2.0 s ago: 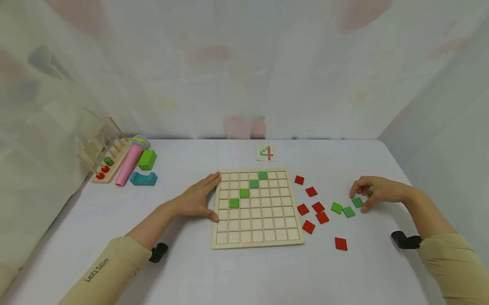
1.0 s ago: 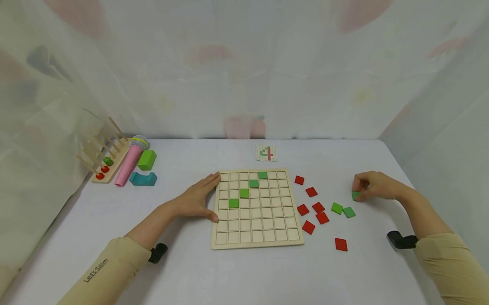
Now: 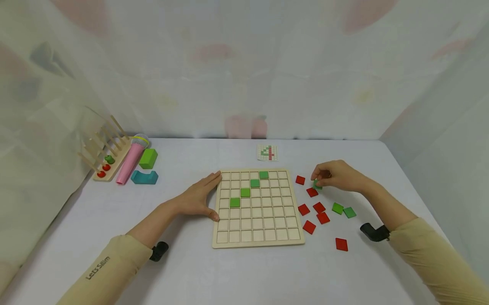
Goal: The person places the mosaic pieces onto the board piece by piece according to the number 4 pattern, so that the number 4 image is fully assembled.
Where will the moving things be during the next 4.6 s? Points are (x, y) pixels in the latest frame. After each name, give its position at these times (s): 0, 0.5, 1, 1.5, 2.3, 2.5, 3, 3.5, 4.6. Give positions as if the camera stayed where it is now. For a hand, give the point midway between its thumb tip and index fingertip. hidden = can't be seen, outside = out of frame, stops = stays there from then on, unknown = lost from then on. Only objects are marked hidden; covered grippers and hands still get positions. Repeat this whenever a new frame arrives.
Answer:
green square mosaic tile: (318, 185) (293, 189) (266, 197) (245, 207) (235, 211) stops
right hand: (310, 184) (286, 186) (260, 194) (240, 204) (230, 209) (230, 210) (230, 211) (230, 210) (295, 183)

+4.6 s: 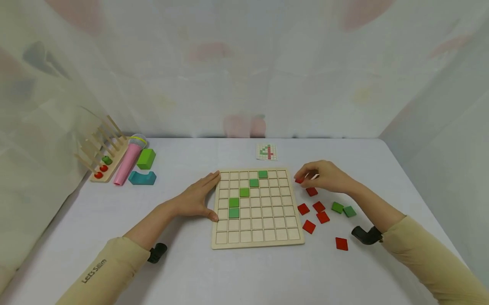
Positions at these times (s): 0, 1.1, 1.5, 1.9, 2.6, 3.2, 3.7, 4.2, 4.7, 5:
lime green square mosaic tile: (337, 208) (337, 208) (337, 208) (336, 207) (334, 201) (326, 194) (303, 194) (277, 195) (257, 200) (249, 207)
right hand: (295, 183) (332, 203) (332, 207) (332, 208) (332, 201) (324, 195) (301, 194) (274, 196) (251, 199) (242, 205)

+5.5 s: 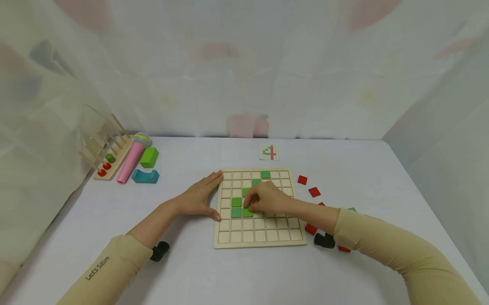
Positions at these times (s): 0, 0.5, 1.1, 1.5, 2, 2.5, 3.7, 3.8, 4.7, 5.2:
green square mosaic tile: (351, 210) (351, 210) (351, 210) (351, 210) (351, 210) (351, 210) (353, 213) (353, 213) (350, 207) (326, 198)
right hand: (242, 209) (244, 207) (274, 183) (302, 170) (330, 180) (346, 203) (346, 215) (347, 215) (345, 208) (321, 199)

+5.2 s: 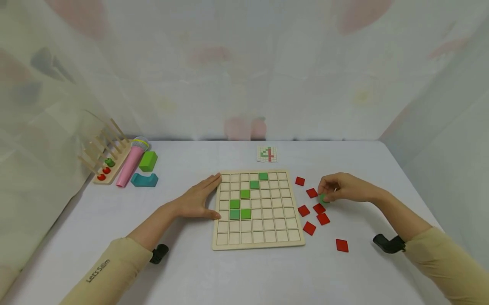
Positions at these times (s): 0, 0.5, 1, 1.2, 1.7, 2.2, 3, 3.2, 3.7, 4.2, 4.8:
green square mosaic tile: (322, 198) (290, 198) (265, 205) (260, 208) (257, 214) stops
right hand: (317, 199) (284, 197) (259, 203) (254, 206) (252, 212) (251, 213) (266, 189) (275, 179) (292, 170) (297, 176) (296, 179)

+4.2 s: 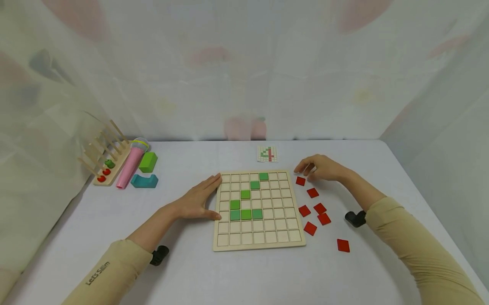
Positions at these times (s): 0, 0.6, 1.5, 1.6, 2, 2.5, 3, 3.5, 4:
red square mosaic tile: (301, 181) (301, 181) (302, 179) (301, 178) (300, 177) (285, 175) (270, 180) (266, 183) (265, 184)
right hand: (297, 176) (296, 180) (299, 180) (300, 179) (297, 177) (281, 176) (266, 178) (261, 181) (260, 182)

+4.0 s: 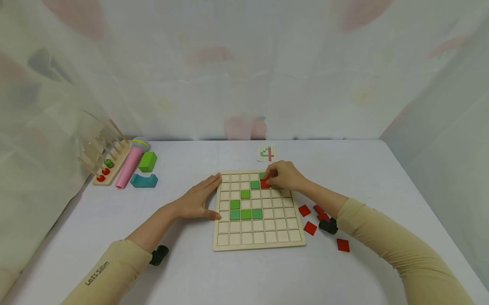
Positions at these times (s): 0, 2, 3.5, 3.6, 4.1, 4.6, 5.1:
red square mosaic tile: (313, 193) (313, 193) (312, 192) (313, 192) (312, 187) (293, 182) (273, 188)
right hand: (260, 182) (299, 180) (307, 195) (308, 195) (306, 186) (288, 181) (267, 185)

